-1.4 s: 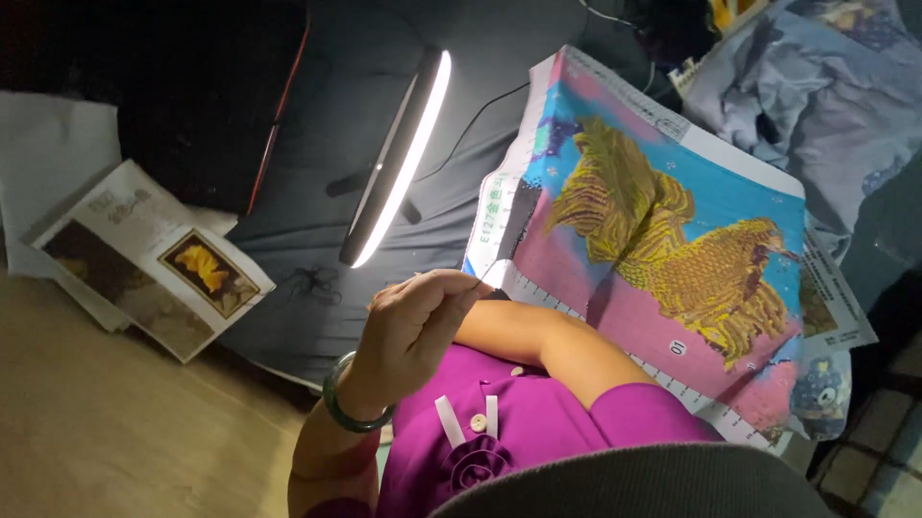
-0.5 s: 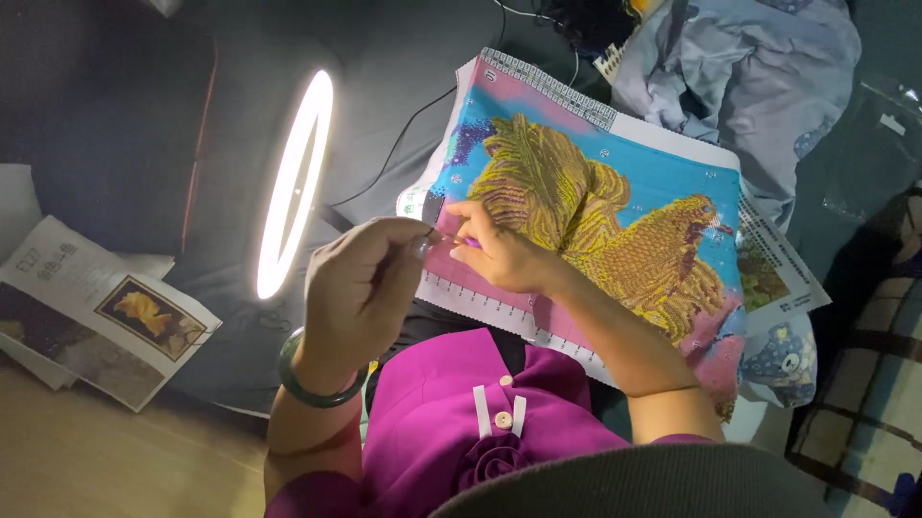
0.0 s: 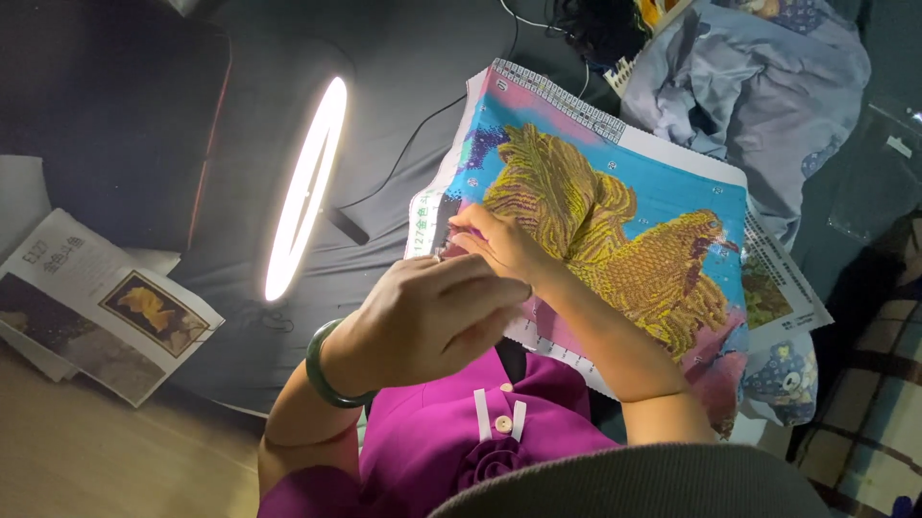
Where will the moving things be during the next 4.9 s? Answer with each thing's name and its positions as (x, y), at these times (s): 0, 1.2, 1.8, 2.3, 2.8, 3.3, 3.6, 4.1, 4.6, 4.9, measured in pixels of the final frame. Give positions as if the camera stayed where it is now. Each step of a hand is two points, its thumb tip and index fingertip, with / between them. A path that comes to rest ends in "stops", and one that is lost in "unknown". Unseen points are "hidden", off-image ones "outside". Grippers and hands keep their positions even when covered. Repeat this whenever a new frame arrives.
purple thread snips: hidden (597, 205) (603, 210) (640, 212) (669, 218) (551, 293) (514, 316) (485, 318) (470, 309) (472, 307)
left hand: (509, 303)/(523, 298) (437, 252)/(441, 246) (436, 248)/(454, 211) (469, 264)/(469, 230) (544, 260)/(544, 254) (429, 268)/(431, 264) (431, 267)/(433, 268) (435, 268)/(437, 260) (443, 281)/(448, 275) (435, 290)/(442, 286)
right hand: (452, 243)/(449, 223) (589, 214)/(586, 197) (591, 215)/(591, 199) (624, 219)/(625, 200) (635, 228)/(639, 210) (589, 238)/(583, 239) (501, 295)/(482, 305) (473, 296)/(455, 307) (465, 291)/(440, 303) (465, 292)/(446, 305)

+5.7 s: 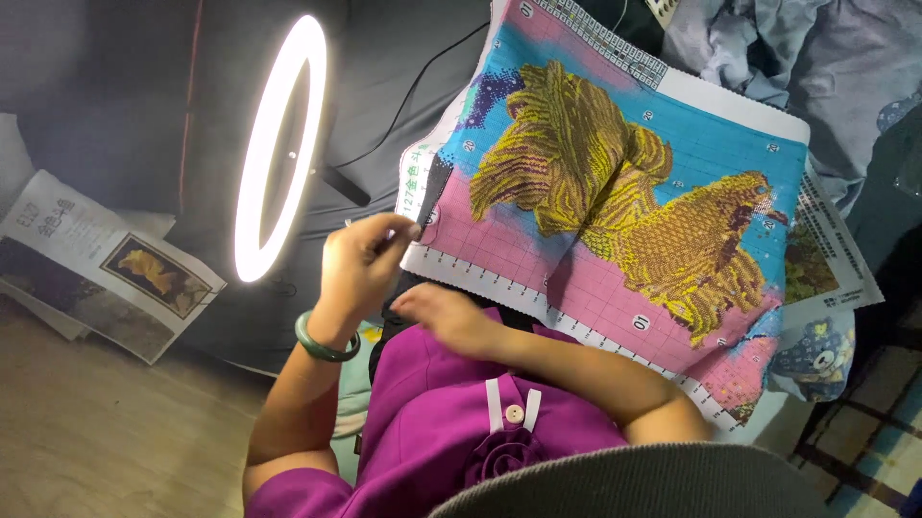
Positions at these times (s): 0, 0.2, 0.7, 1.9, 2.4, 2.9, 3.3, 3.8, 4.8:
purple thread snips: (381, 321) (364, 328) hidden hidden (390, 272) stops
needle with dark thread: (421, 227) (429, 223) hidden (451, 227) (447, 255) (425, 250) (432, 251) (412, 271) hidden
left hand: (410, 233)/(415, 232) (416, 230)/(422, 230) (399, 203)/(405, 214) (444, 232)/(447, 239) (343, 315)/(350, 309) (397, 257)/(397, 251) (415, 255)/(416, 248) (382, 266)/(394, 265) (407, 352)/(428, 343)
right hand: (407, 316)/(397, 308) (356, 338)/(352, 324) (459, 278)/(474, 272) (501, 260)/(501, 261) (461, 250)/(457, 252) (453, 258)/(451, 258) (450, 265)/(448, 262) (425, 285)/(420, 255) (446, 252)/(434, 248)

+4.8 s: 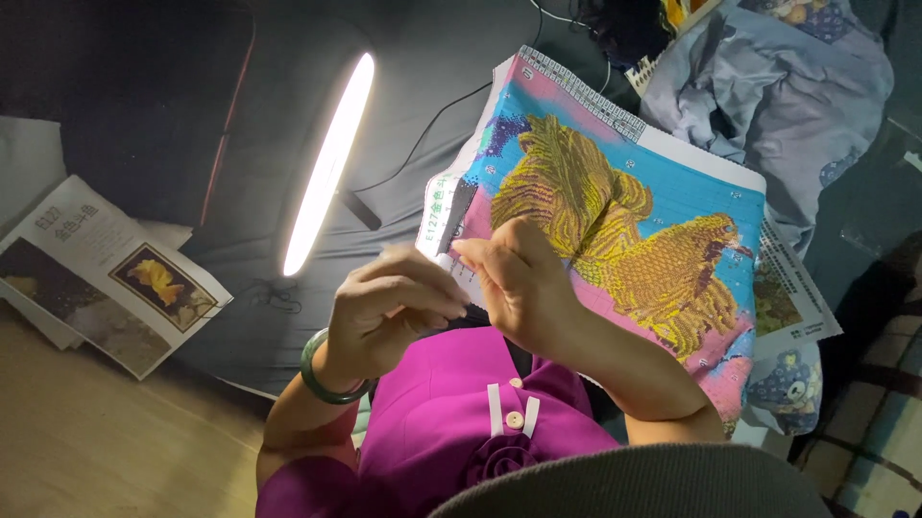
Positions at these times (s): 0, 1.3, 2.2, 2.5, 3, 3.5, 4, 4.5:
needle with dark thread: hidden (505, 267) (460, 244) (456, 242) (457, 245) (457, 244) (454, 252) (454, 254)
left hand: (451, 323)/(466, 321) (498, 263)/(500, 261) (451, 232)/(450, 242) (448, 231)/(449, 242) (451, 234)/(451, 242) (450, 238)/(450, 241) (451, 248)/(451, 250) (451, 249)/(452, 251)
right hand: (474, 253)/(464, 249) (514, 263)/(521, 249) (462, 244)/(464, 251) (460, 247)/(460, 247) (458, 251)/(460, 251) (462, 248)/(462, 250) (455, 258)/(456, 258) (456, 261)/(458, 262)

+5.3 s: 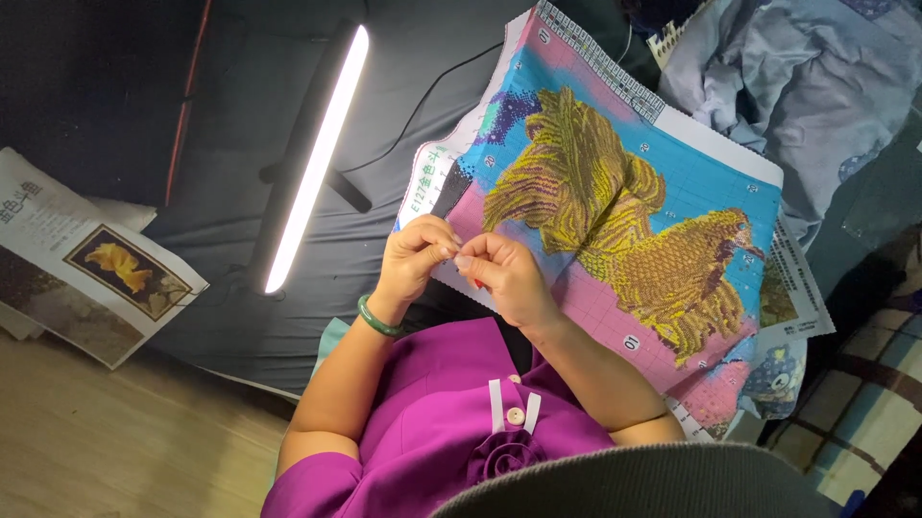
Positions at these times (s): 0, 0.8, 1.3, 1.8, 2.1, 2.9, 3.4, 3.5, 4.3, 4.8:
right hand: (457, 258)/(460, 263) (459, 261)/(480, 239) (460, 261)/(476, 234) (460, 262)/(476, 234) (459, 263)/(482, 231) stops

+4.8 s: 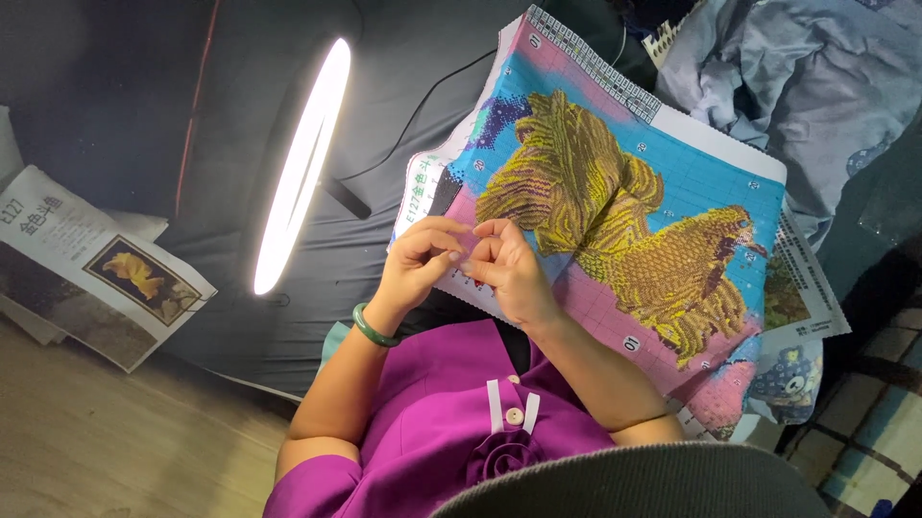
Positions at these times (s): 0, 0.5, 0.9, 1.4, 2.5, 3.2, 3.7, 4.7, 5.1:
needle with dark thread: (462, 259) (459, 233) (465, 253) (475, 284) (504, 274) (536, 271) (484, 310) (499, 224) (473, 272)
left hand: (461, 251)/(463, 251) (433, 297)/(441, 292) (372, 295)/(368, 309) (443, 291)/(438, 296) (498, 272)/(498, 274) (416, 245)/(412, 251) (418, 208)/(423, 198) (459, 270)/(451, 253) (468, 265)/(454, 252)
right hand: (461, 264)/(478, 233) (465, 232)/(456, 223) (482, 232)/(481, 239) (492, 287)/(492, 289) (515, 273)/(515, 280) (545, 269)/(550, 273) (497, 316)/(495, 315) (523, 221)/(505, 225) (486, 273)/(479, 272)

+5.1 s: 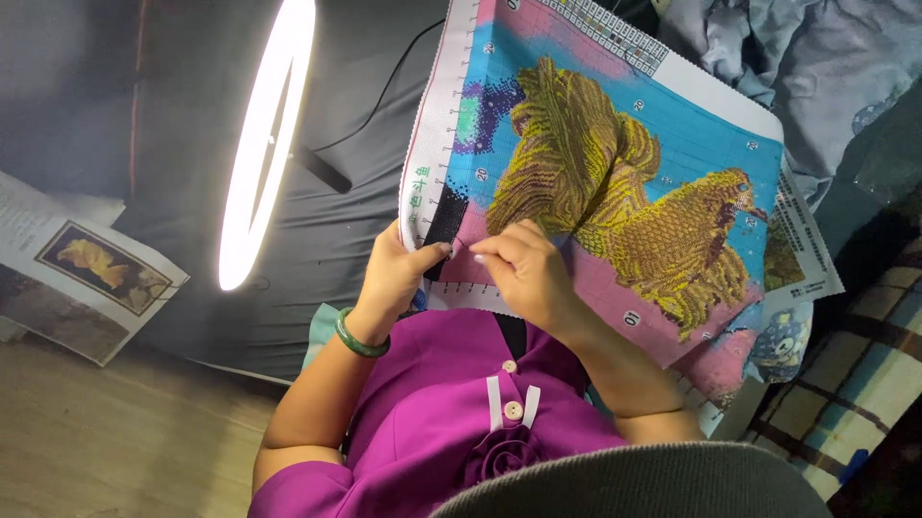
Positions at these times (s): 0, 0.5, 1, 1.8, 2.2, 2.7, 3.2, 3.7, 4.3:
needle with dark thread: (467, 250) (464, 246) (466, 245) (465, 244) (464, 241) (494, 243) (596, 246) (465, 236) (553, 200)
left hand: (461, 243)/(445, 230) (471, 244)/(451, 228) (463, 241)/(446, 229) (469, 233)/(449, 216) (471, 244)/(449, 216) (469, 243)/(451, 223) (460, 238)/(445, 214) (455, 226)/(442, 209) (450, 226)/(436, 207)
right hand: (481, 251)/(474, 251) (481, 247)/(473, 245) (482, 247)/(472, 244) (477, 238)/(474, 238) (468, 234)/(461, 209) (527, 221)/(520, 235) (621, 212)/(613, 229) (484, 233)/(473, 237) (583, 179)/(586, 182)

